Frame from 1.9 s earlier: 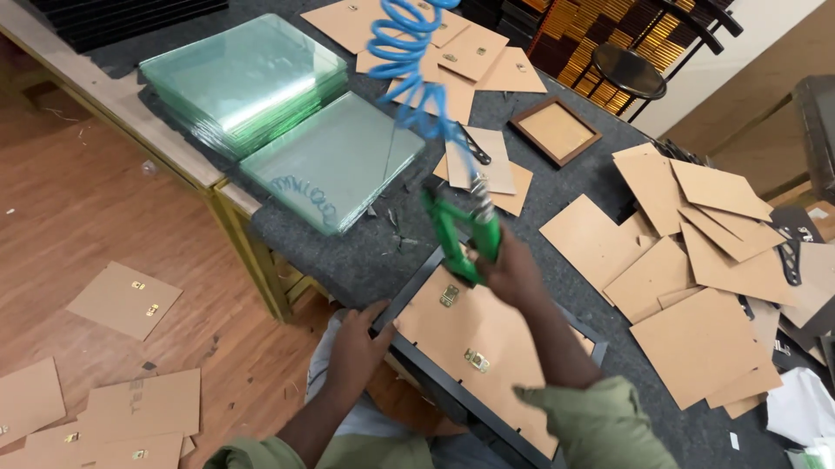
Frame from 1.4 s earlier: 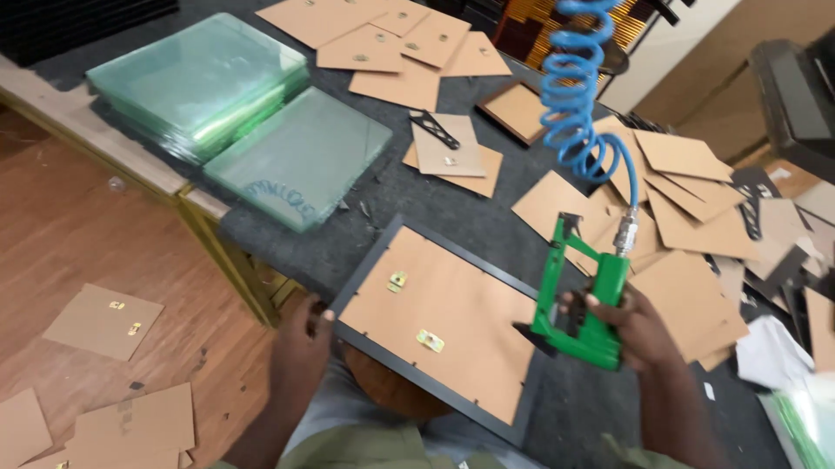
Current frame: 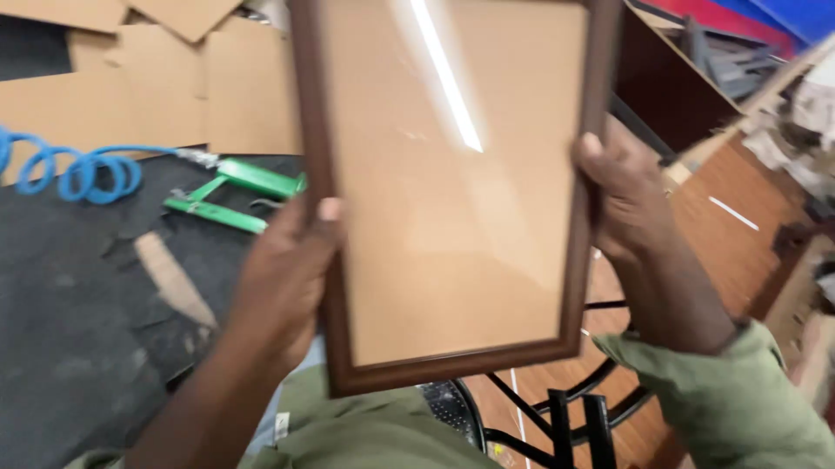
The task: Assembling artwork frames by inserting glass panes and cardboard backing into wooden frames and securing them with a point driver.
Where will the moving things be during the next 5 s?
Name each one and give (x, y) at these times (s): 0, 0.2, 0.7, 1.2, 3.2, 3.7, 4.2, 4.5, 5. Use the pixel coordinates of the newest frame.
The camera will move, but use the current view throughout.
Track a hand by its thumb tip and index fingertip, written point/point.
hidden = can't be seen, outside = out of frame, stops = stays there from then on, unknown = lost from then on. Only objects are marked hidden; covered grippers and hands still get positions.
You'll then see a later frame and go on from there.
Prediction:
assembled brown picture frame with backing: (454, 182) (639, 235) (576, 249) (534, 272) hidden hidden hidden hidden hidden
dark wooden frame: hidden hidden hidden hidden outside outside (239, 85) (163, 264) (110, 333)
left hand: (324, 202)/(338, 188) (410, 235)/(416, 210) (303, 281)/(301, 273) (282, 284)/(283, 274) unknown
right hand: (581, 137)/(559, 114) (754, 205)/(743, 208) (598, 257)/(581, 240) (559, 305)/(536, 289) outside outside unknown

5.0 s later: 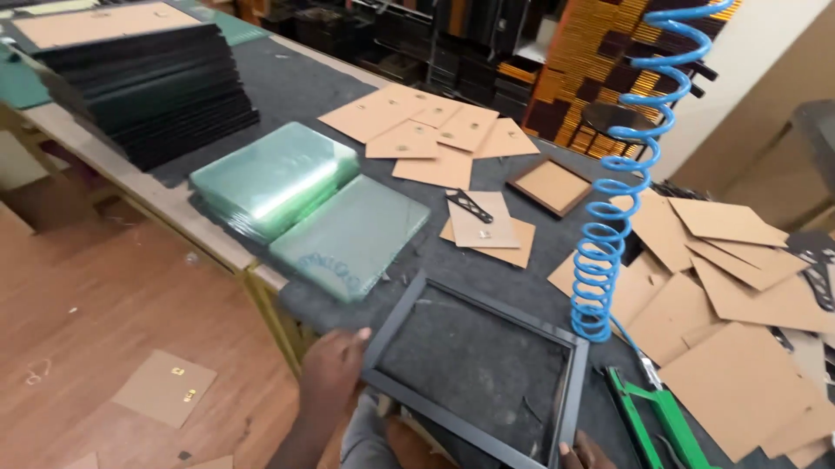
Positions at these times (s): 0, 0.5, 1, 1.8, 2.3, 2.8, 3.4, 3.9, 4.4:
dark wooden frame: (476, 371) (464, 366) (472, 360) (475, 369) (473, 370) (475, 363) (466, 330) (468, 321) (470, 311)
clear glass pane: (352, 234) (352, 241) (379, 202) (471, 362) (471, 369) (472, 360) (467, 312) stops
cardboard backing with brass hangers: (434, 167) (434, 167) (434, 167) (434, 167) (434, 167) (434, 167) (434, 167) (421, 173) (487, 174)
left hand: (363, 335)/(358, 342) (376, 298)/(376, 296) (351, 198)/(353, 205) (389, 325)/(382, 314) (385, 354)/(381, 320) (383, 357)/(381, 323) (396, 333)/(377, 332) unknown
right hand: (561, 441)/(561, 428) (560, 443)/(561, 430) (495, 406)/(490, 397) (550, 394)/(547, 385) (541, 400)/(564, 385) (517, 431)/(537, 390) (493, 259)/(499, 266) (432, 189)/(461, 176) (531, 185)/(534, 180)

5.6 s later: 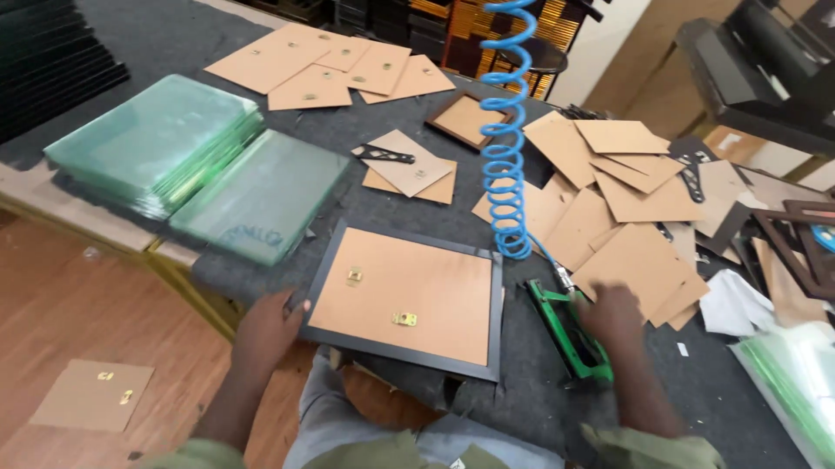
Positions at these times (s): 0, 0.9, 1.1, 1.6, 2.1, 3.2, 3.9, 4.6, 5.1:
green pneumatic point driver: (571, 335) (406, 267) (351, 269) (345, 205) (410, 213) (397, 229) (448, 215) (392, 271) (419, 221)
dark wooden frame: (407, 300) (411, 305) (415, 302) (410, 302) (398, 295) (420, 319) (408, 303) (469, 332) (451, 330)
cardboard backing with brass hangers: (407, 297) (406, 303) (415, 302) (408, 301) (398, 295) (421, 319) (408, 301) (469, 332) (451, 327)
left hand: (306, 302)/(296, 285) (331, 317)/(313, 283) (330, 319)/(312, 281) (331, 313)/(319, 279) (357, 377)/(351, 358) (347, 333)/(338, 307) (355, 367)/(356, 360) (374, 318)/(364, 309) (353, 313)/(350, 311)
right hand: (572, 298)/(591, 288) (416, 279)/(419, 252) (364, 283)/(364, 252) (360, 218)/(361, 185) (418, 222)/(423, 192) (405, 238)/(412, 210) (456, 223)/(464, 193) (402, 285)/(408, 251) (428, 232)/(436, 200)

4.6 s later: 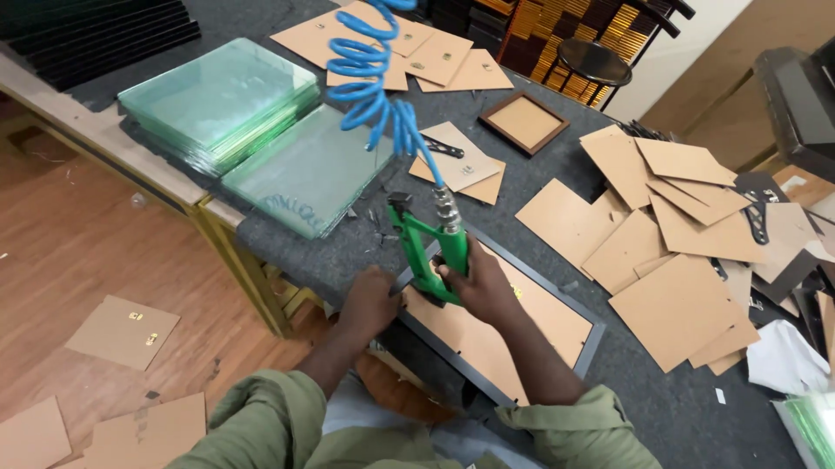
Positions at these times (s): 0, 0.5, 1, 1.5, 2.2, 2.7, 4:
green pneumatic point driver: (431, 254) (465, 209) (453, 281) (457, 286) (569, 257) (666, 380) (645, 406)
dark wooden frame: (496, 328) (478, 323) (497, 357) (503, 358) (505, 359) (490, 342) outside
cardboard backing with brass hangers: (496, 328) (478, 321) (494, 357) (503, 358) (505, 359) (490, 342) outside
left hand: (402, 298)/(394, 288) (382, 289)/(379, 287) (402, 366)/(407, 339) (406, 324)/(398, 308) (421, 386)/(436, 344) (428, 385)/(456, 363) outside
right hand: (440, 270)/(449, 236) (472, 220)/(485, 188) (459, 297)/(472, 267) (463, 310)/(481, 285) (572, 265)/(590, 243) (682, 371)/(670, 367) outside

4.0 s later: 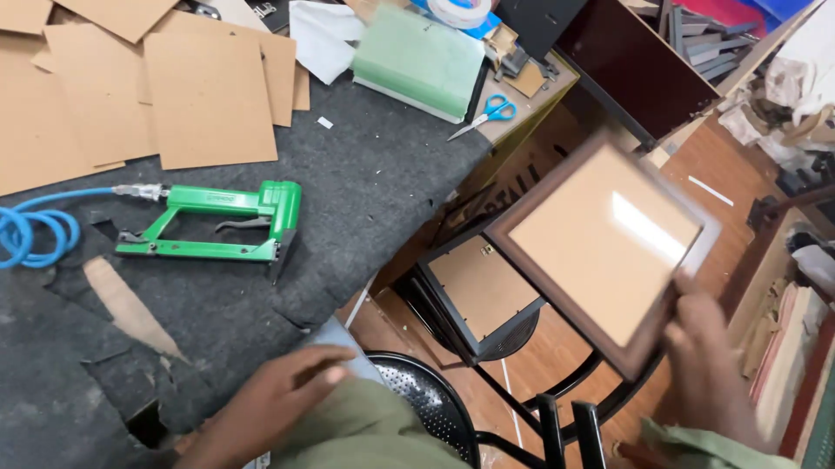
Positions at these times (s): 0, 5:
left hand: (337, 376)/(351, 358) outside
right hand: (676, 266)/(662, 260) (222, 313)/(213, 296)

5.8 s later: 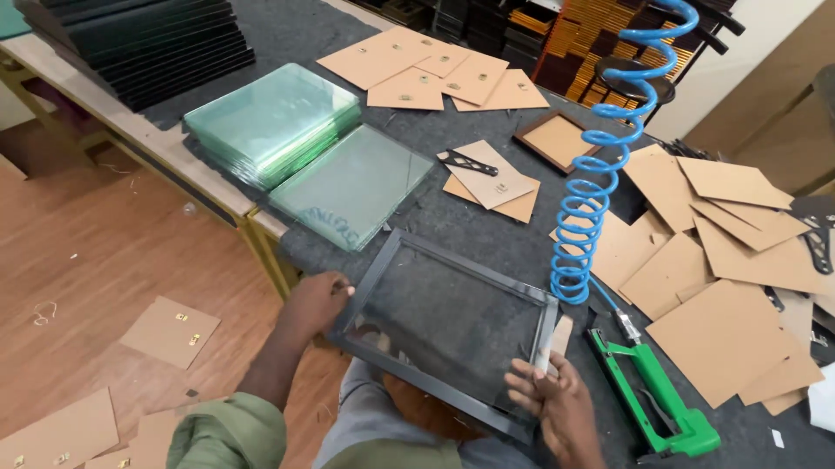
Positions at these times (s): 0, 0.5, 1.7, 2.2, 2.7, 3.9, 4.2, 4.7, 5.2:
green pneumatic point driver: (652, 395) (652, 395) hidden hidden hidden (642, 384) (655, 403) (615, 344) (439, 283)
dark wooden frame: (446, 332) (451, 331) hidden hidden hidden (459, 317) (459, 321) (458, 323) (479, 326)
clear glass pane: (446, 326) (451, 325) (447, 277) (447, 277) (447, 277) hidden hidden hidden hidden
cardboard backing with brass hangers: (406, 91) (406, 91) (406, 91) (408, 74) (479, 104) (460, 317) (460, 317) (460, 317) (476, 325)
left hand: (352, 295)/(352, 286) (362, 329)/(359, 295) unknown
right hand: (537, 370)/(542, 351) (528, 364)/(534, 349) (485, 206)/(476, 210) (444, 93)/(446, 102) (542, 148)/(538, 144) (653, 364)/(669, 361) (663, 399)/(675, 397) (610, 351)/(621, 329) (443, 297)/(447, 279)

